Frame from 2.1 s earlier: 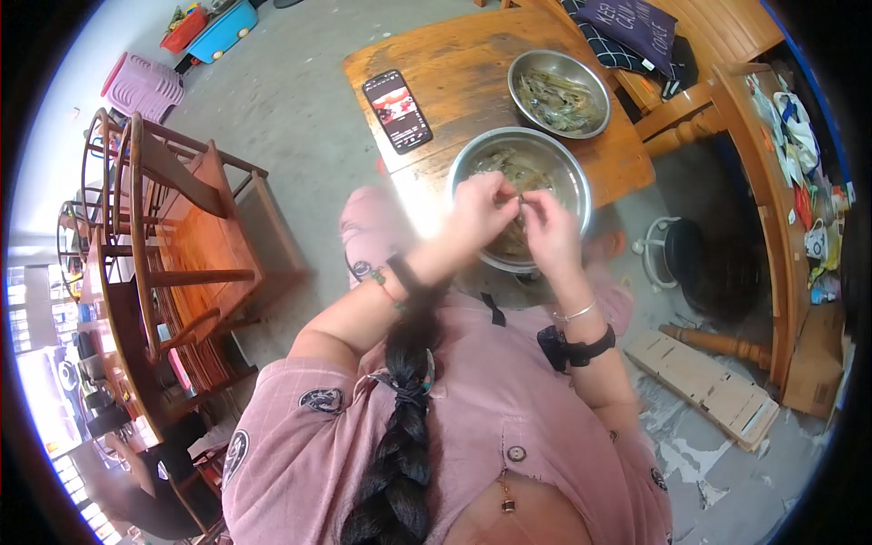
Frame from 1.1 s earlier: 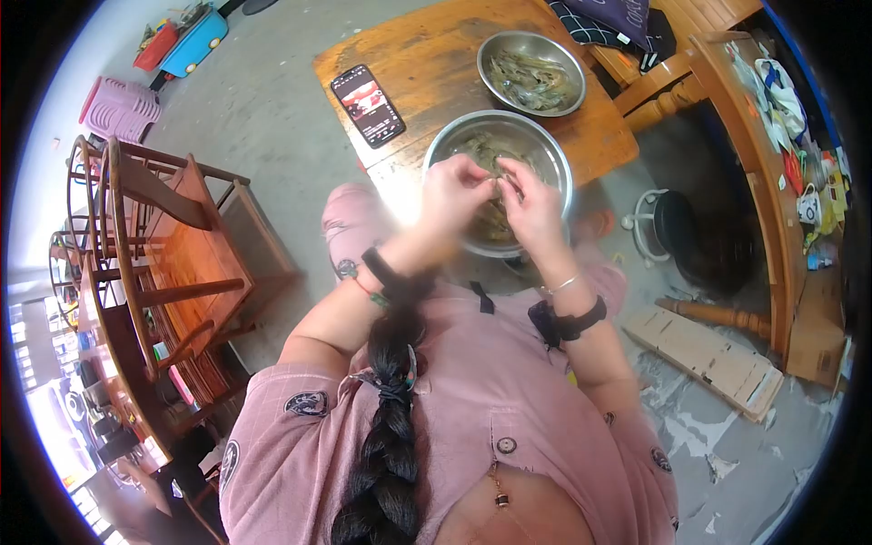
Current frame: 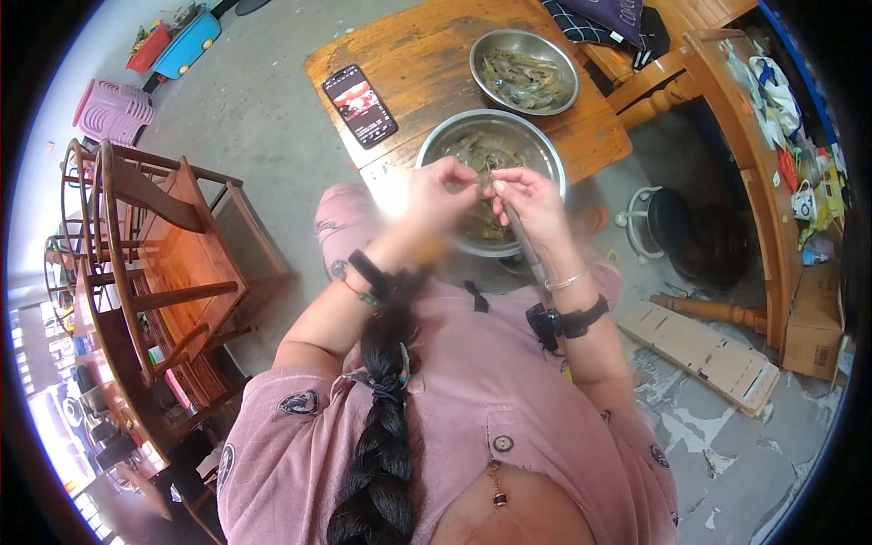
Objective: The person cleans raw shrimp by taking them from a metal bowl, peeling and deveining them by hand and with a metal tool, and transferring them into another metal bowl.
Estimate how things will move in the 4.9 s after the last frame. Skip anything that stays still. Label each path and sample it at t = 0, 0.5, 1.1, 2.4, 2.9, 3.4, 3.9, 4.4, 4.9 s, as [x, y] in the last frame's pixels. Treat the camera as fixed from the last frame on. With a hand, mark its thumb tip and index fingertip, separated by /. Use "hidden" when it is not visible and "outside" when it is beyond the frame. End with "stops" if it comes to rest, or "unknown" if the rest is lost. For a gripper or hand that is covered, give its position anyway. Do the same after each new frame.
slender metal tool: [523, 238] [530, 238] [563, 235] [560, 237] hidden hidden hidden hidden hidden
raw gray shrimp: [485, 181] [485, 184] [478, 153] hidden hidden hidden hidden hidden hidden
raw gray shrimp: hidden hidden hidden hidden [502, 147] [494, 183] [494, 186] [499, 185] [501, 178]
left hand: [474, 184]/[468, 179] [470, 185]/[463, 181] [471, 162]/[464, 153] [523, 78]/[529, 71] [500, 137]/[493, 129] [483, 175]/[477, 164] [485, 177]/[480, 168] [490, 181]/[484, 174] [493, 182]/[488, 175]
right hand: [498, 180]/[491, 173] [511, 180]/[504, 172] [552, 176]/[549, 166] [545, 184]/[541, 175] [535, 190]/[532, 180] [513, 191]/[509, 181] [511, 194]/[508, 183] [513, 188]/[512, 177] [512, 183]/[510, 170]

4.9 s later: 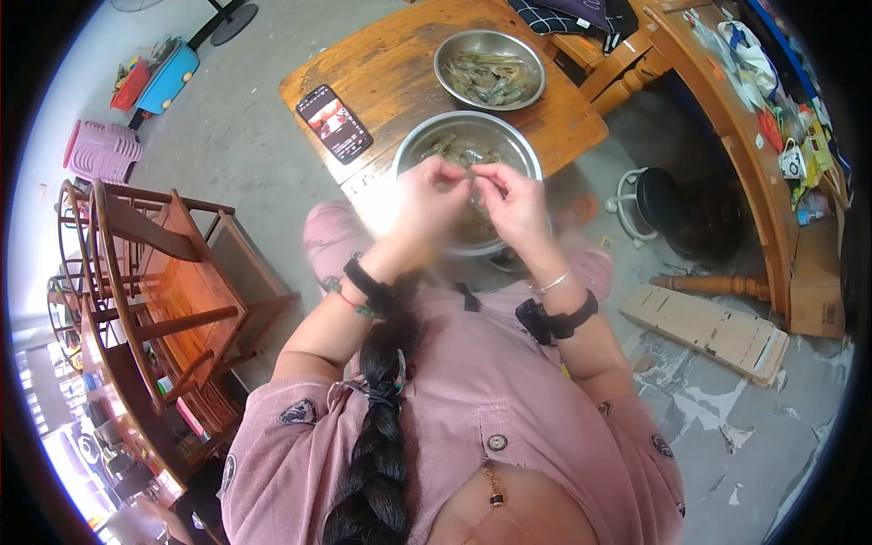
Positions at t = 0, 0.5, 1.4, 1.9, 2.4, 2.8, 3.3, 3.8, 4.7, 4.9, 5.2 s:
slender metal tool: hidden hidden [506, 239] [521, 232] [547, 214] hidden hidden hidden hidden hidden hidden
raw gray shrimp: [470, 176] [469, 178] [464, 181] [460, 185] [456, 128] hidden hidden hidden hidden hidden hidden
raw gray shrimp: hidden hidden hidden hidden hidden hidden hidden [493, 70] [444, 167] [460, 181] [464, 189]
left hand: [463, 180]/[458, 175] [465, 183]/[459, 179] [457, 186]/[450, 182] [447, 183]/[441, 177] [454, 127]/[453, 118] [491, 71]/[488, 72] [501, 74]/[498, 77] [492, 62]/[492, 60] [430, 164]/[426, 152] [439, 173]/[436, 163] [449, 180]/[444, 170]
right hand: [480, 179]/[478, 166] [480, 178]/[473, 173] [477, 181]/[470, 176] [495, 172]/[490, 167] [531, 159]/[525, 154] [515, 168]/[510, 163] [518, 171]/[511, 168] [528, 181]/[522, 175] [498, 192]/[494, 186] [489, 192]/[484, 186] [481, 194]/[477, 187]

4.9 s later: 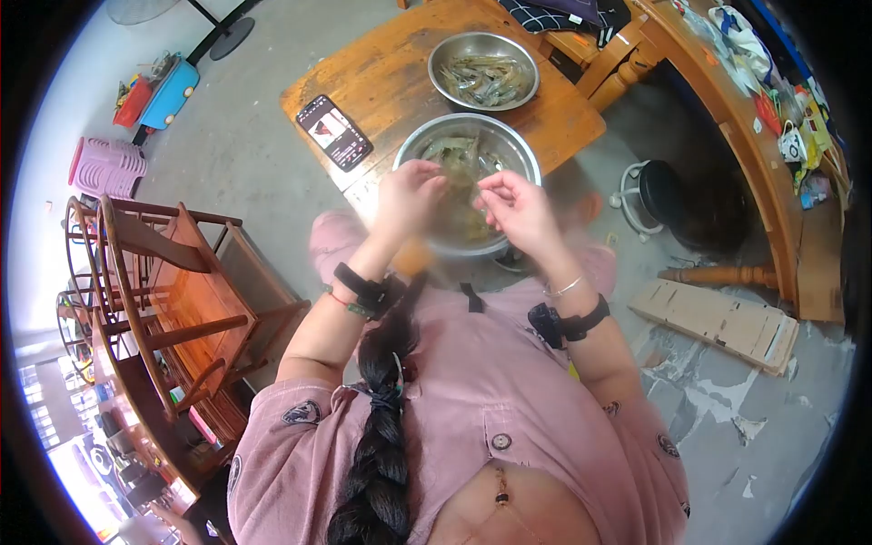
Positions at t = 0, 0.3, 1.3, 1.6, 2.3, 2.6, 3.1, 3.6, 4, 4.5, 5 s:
slender metal tool: hidden hidden hidden hidden hidden hidden [506, 239] [523, 231] [533, 222] [542, 216] [542, 221]
raw gray shrimp: [458, 183] [461, 190] [460, 191] [461, 185] [463, 183] [462, 185] [461, 187] [453, 185] [466, 131] hidden hidden
left hand: [437, 176]/[434, 166] [446, 182]/[441, 172] [454, 188]/[446, 178] [456, 184]/[449, 176] [461, 186]/[455, 180] [457, 189]/[451, 182] [453, 191]/[447, 186] [443, 188]/[435, 183] [461, 129]/[459, 116] [470, 74]/[471, 74] [498, 96]/[499, 87]
right hand: [485, 192]/[480, 186] [478, 194]/[474, 187] [473, 193]/[472, 187] [471, 189]/[471, 185] [474, 182]/[471, 176] [474, 185]/[468, 180] [477, 184]/[469, 179] [499, 171]/[493, 164] [512, 165]/[505, 160] stops

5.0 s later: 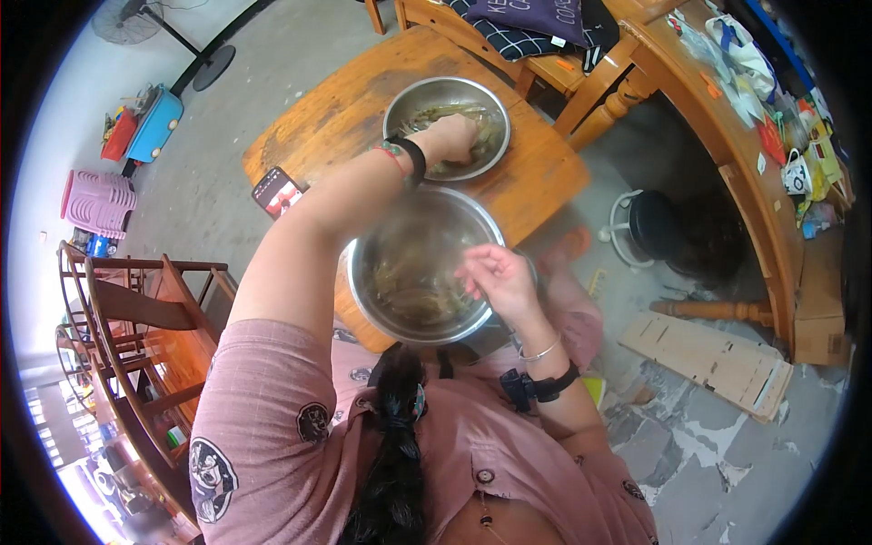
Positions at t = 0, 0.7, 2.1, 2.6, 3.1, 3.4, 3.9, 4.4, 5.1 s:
raw gray shrimp: hidden [455, 146] [416, 289] [412, 295] [411, 298] [414, 295] [414, 292] [423, 282] [422, 288]
left hand: [464, 155]/[465, 143] [457, 143]/[457, 137] [407, 281]/[396, 275] [404, 284]/[396, 277] [403, 286]/[397, 281] [409, 290]/[401, 285] [409, 288]/[400, 283] [418, 284]/[409, 281] [415, 295]/[409, 293]
right hand: [470, 259]/[463, 253] [485, 260]/[480, 253] [432, 301]/[428, 292] [424, 304]/[422, 293] [423, 306]/[422, 299] [422, 302]/[421, 295] [425, 301]/[414, 285] [432, 286]/[425, 274] [435, 290]/[427, 280]

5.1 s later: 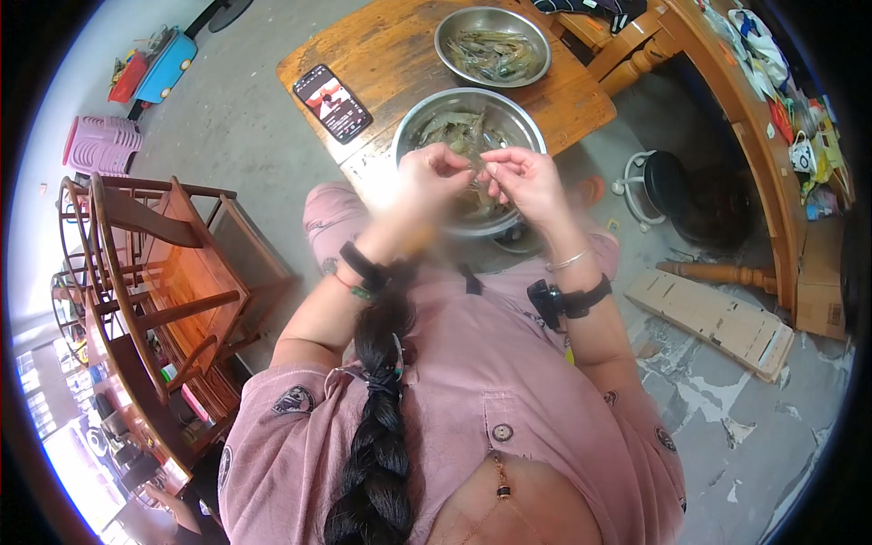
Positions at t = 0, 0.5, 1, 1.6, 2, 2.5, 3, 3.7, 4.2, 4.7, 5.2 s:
slender metal tool: hidden [520, 218] [535, 217] [545, 208] [550, 208] [548, 210] [555, 214] hidden hidden [525, 244] [529, 232]
raw gray shrimp: [477, 162] [475, 163] [466, 161] [479, 61] hidden hidden hidden hidden hidden hidden hidden
raw gray shrimp: hidden hidden hidden hidden hidden hidden [503, 68] [484, 127] [483, 164] [480, 183] [469, 184]
left hand: [468, 170]/[463, 167] [467, 168]/[461, 166] [455, 161]/[447, 157] [474, 58]/[475, 57] [502, 71]/[509, 72] [506, 74]/[508, 72] [505, 69]/[513, 71] [474, 133]/[477, 102] [468, 168]/[479, 147] [476, 172]/[481, 158] [448, 180]/[461, 165]
right hand: [491, 163]/[482, 156] [490, 164]/[481, 158] [509, 156]/[499, 147] [516, 154]/[508, 146] [519, 152]/[512, 146] [521, 156]/[512, 151] [531, 157]/[523, 152] [516, 159]/[510, 150] [503, 164]/[497, 157] [497, 163]/[492, 157] [507, 158]/[502, 153]

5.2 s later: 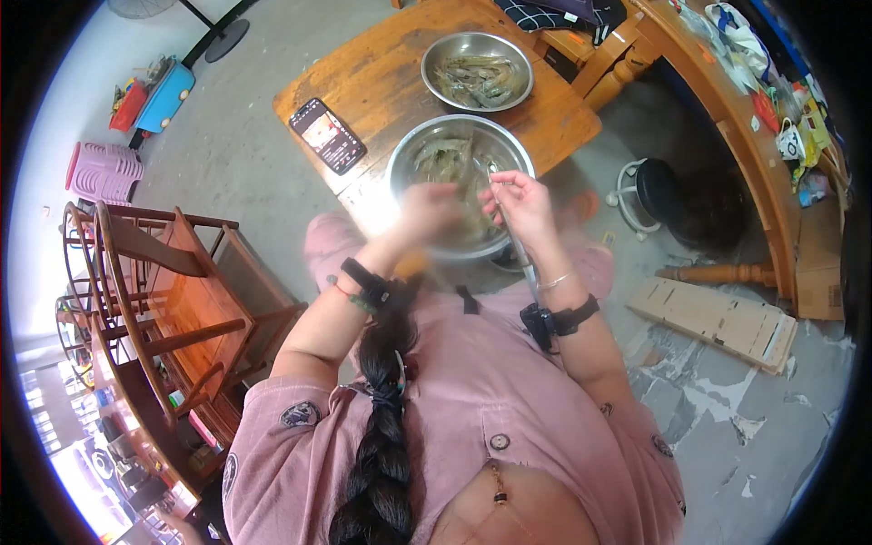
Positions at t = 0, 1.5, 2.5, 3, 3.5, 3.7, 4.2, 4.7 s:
raw gray shrimp: [461, 208] [462, 199] [466, 183] [464, 186] [461, 187] stops
left hand: [440, 206]/[452, 191] [456, 193]/[445, 187] stops
right hand: [494, 181]/[489, 176] [477, 201]/[473, 194] [477, 198]/[474, 190] [475, 196]/[474, 190] [476, 193]/[467, 176] stops

